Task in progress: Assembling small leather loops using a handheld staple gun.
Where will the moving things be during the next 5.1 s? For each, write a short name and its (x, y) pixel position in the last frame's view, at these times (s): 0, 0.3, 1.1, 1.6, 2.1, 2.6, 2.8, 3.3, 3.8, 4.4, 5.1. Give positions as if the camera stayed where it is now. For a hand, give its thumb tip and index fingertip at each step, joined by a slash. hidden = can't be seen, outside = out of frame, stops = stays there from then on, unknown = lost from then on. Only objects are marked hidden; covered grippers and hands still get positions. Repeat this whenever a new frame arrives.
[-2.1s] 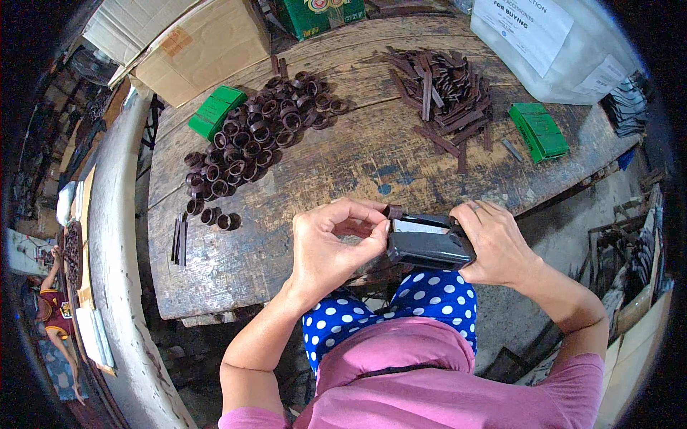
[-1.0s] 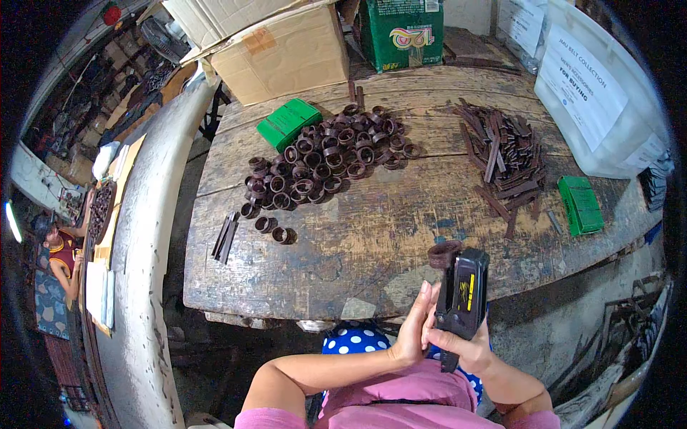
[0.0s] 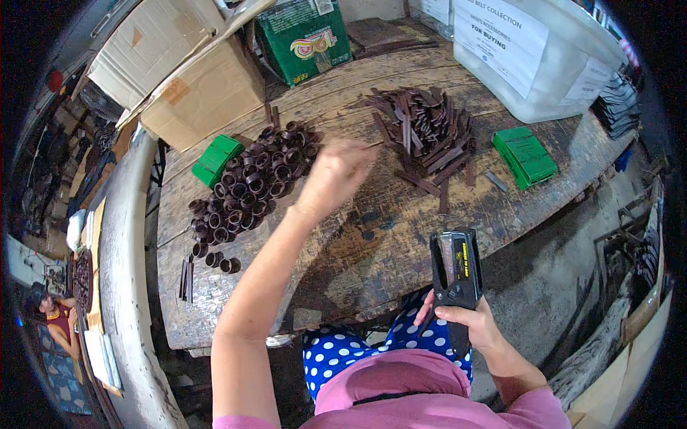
black staple gun: (456, 279) (462, 279) (475, 179) (451, 186) (474, 252) (449, 220) (445, 216) (443, 215) (434, 249) (421, 276) (422, 276)
brown leather loop strip: hidden (417, 183) (421, 237) (423, 257) (402, 238) (401, 228) (397, 228) (398, 231) (378, 237) (374, 249) (382, 253)
left hand: (362, 168)/(373, 153) (397, 184)/(402, 173) (403, 261)/(407, 256) (416, 279)/(417, 264) (384, 225)/(391, 223) (387, 232)/(395, 232) (383, 235)/(389, 234) (388, 241)/(387, 238) (370, 241)/(369, 240) (368, 264)/(366, 256) (373, 271)/(373, 260)
right hand: (437, 313)/(430, 301) (441, 314)/(434, 302) (435, 210)/(442, 199) (419, 227)/(423, 215) (414, 260)/(419, 236) (406, 248)/(414, 231) (403, 248)/(412, 229) (403, 249)/(412, 229) (426, 280)/(436, 243) (453, 287)/(448, 251) (453, 287)/(451, 255)

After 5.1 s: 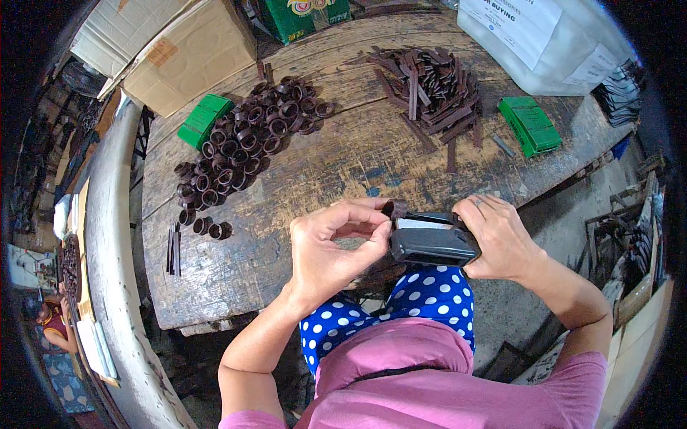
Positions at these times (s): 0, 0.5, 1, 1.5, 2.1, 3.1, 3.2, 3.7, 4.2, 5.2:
black staple gun: (433, 238) (426, 253) (405, 214) (406, 210) (409, 225) (497, 199) (495, 198) (496, 199) (495, 200) (497, 205)
brown leather loop strip: (394, 210) (391, 208) (369, 175) (374, 185) (352, 183) hidden hidden hidden hidden hidden
left hand: (385, 230)/(384, 217) (365, 241)/(426, 237) (313, 176)/(337, 144) (380, 190)/(379, 165) (339, 189)/(352, 153) (351, 117)/(360, 106) (385, 129)/(396, 118) (403, 137)/(407, 130) (401, 141)/(393, 134) (402, 143)/(392, 138)
right hand: (463, 250)/(464, 216) (388, 305)/(388, 263) (386, 260)/(386, 249) (390, 249)/(392, 248) (401, 271)/(394, 257) (494, 216)/(466, 211) (493, 214)/(466, 210) (492, 211)/(466, 209) (487, 221)/(461, 216) (487, 227)/(460, 220)

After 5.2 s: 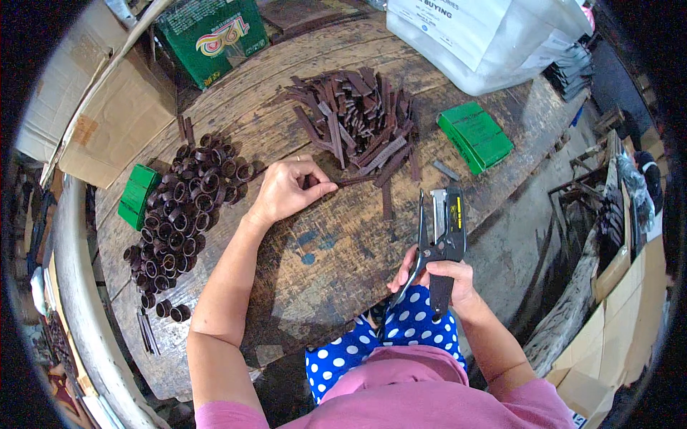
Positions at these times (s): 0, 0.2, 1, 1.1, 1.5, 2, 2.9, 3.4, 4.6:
black staple gun: (444, 241) (447, 241) (454, 213) (454, 217) (445, 218) (477, 293) (434, 268) (432, 265) (407, 313)
brown leather loop strip: (354, 180) (353, 178) (383, 279) (385, 285) (396, 296) (389, 291) (389, 287) (387, 284) (373, 304)
left hand: (334, 188)/(323, 183) (330, 184)/(323, 180) (363, 302)/(364, 293) (365, 305)/(366, 297) (388, 324)/(382, 312) (365, 269)/(368, 263) (379, 292)/(378, 283) (376, 289)/(375, 285) (364, 314)/(363, 306)
right hand: (435, 268)/(406, 262) (439, 267)/(409, 259) (406, 252)/(412, 230) (403, 255)/(411, 235) (403, 255)/(408, 239) (407, 304)/(417, 290) (396, 299)/(404, 279) (392, 298)/(402, 276) (438, 318)/(440, 294)

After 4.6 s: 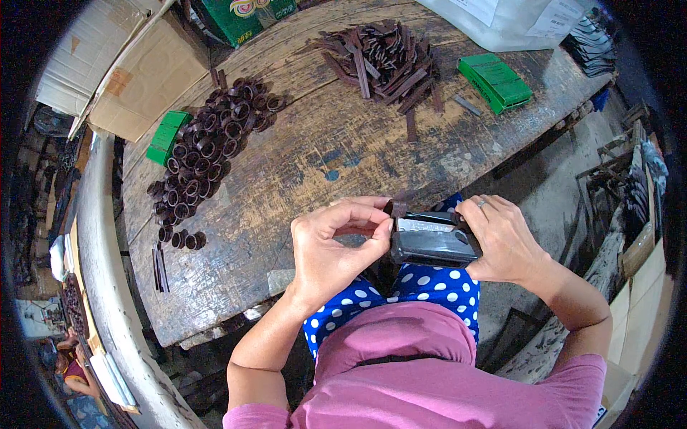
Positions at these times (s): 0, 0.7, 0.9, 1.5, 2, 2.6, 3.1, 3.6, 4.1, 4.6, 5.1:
black staple gun: (433, 239) (422, 242) (438, 217) (427, 223) (462, 219) (481, 239) (502, 196) (484, 51) (479, 57) (501, 72) (501, 72)
brown leather loop strip: (395, 209) (394, 197) (414, 157) (254, 121) hidden hidden hidden hidden hidden hidden hidden
pile of brown leather strips: (383, 64) (383, 64) (383, 64) (383, 64) (383, 64) (383, 64) (382, 68) (390, 77) (374, 79) (387, 72) (397, 70)
left hand: (386, 227)/(385, 216) (358, 248)/(403, 249) (371, 210)/(410, 189) (254, 120)/(250, 113) (261, 79)/(255, 74) (339, 14)/(331, 30) (343, 38)/(349, 36) (345, 44)/(346, 43) (325, 43)/(326, 45) (329, 55)/(328, 60) (345, 113)/(337, 92)
right hand: (465, 249)/(467, 215) (390, 301)/(391, 269) (401, 267)/(402, 241) (416, 268)/(405, 251) (448, 256)/(435, 244) (461, 271)/(456, 257) (483, 222)/(484, 212) (476, 73)/(504, 78) (467, 77)/(500, 64) (403, 146)/(402, 104) (427, 129)/(428, 109)

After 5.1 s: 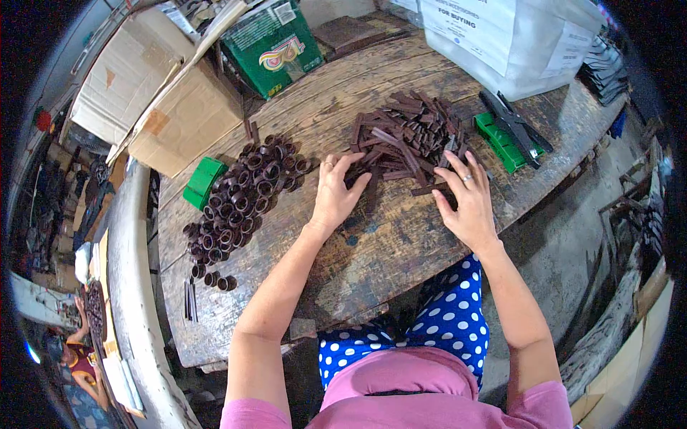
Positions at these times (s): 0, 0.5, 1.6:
small bunch of brown leather strips: (360, 172) (369, 209) (366, 214)
left hand: (367, 176)/(359, 156) (372, 238)/(370, 208) (364, 254)/(356, 240)
right hand: (442, 193)/(443, 174) (445, 191)/(445, 171) (399, 226)/(403, 219)

